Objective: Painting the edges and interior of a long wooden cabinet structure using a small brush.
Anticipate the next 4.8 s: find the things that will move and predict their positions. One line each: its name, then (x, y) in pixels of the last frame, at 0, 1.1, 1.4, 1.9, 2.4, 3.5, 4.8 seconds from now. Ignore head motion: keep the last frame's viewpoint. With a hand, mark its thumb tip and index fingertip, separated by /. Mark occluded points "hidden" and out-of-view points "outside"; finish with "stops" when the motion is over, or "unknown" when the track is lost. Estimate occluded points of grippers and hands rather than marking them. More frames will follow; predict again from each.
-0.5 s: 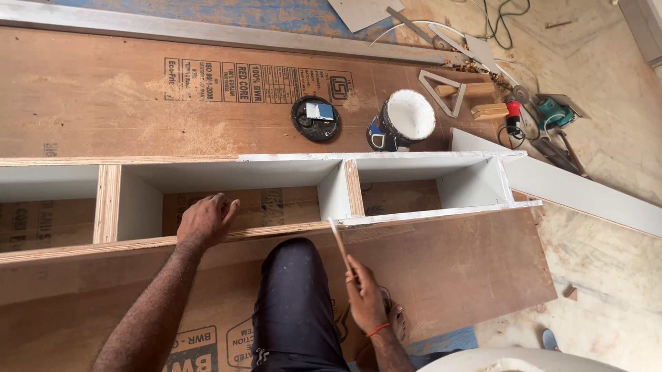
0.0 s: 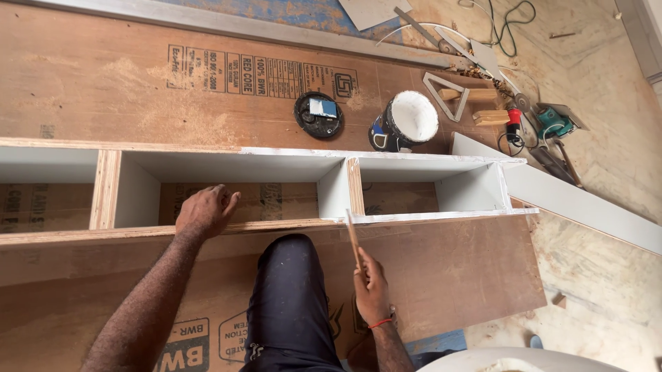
small wooden brush stick with white tip: (355, 245) (348, 253) (334, 261) (369, 259) (353, 266) (444, 198) (446, 132)
left hand: (238, 195)/(224, 198) (238, 195)/(224, 198) (239, 196)/(225, 200) (242, 197)/(227, 202) (242, 196)/(228, 200) (253, 200)/(238, 201) unknown
right hand: (353, 271)/(355, 249) (350, 281)/(353, 258) (348, 285)/(349, 263) (365, 278)/(376, 259) (362, 282)/(355, 268) (449, 234)/(455, 215) (455, 143)/(450, 134)

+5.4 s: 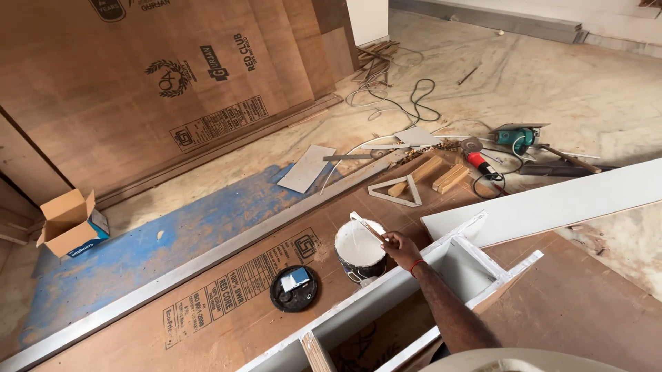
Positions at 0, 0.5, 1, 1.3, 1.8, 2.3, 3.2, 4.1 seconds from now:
small wooden brush stick with white tip: (372, 230) (370, 231) (340, 309) (321, 328) (317, 349) (318, 331) (320, 335) (321, 356)
right hand: (381, 245)/(382, 236) (377, 245)/(371, 240) (353, 307)/(344, 308) (332, 327)/(325, 325) (336, 340)/(324, 339) (324, 331)/(315, 331) (333, 334)/(325, 331) (337, 344)/(327, 344)

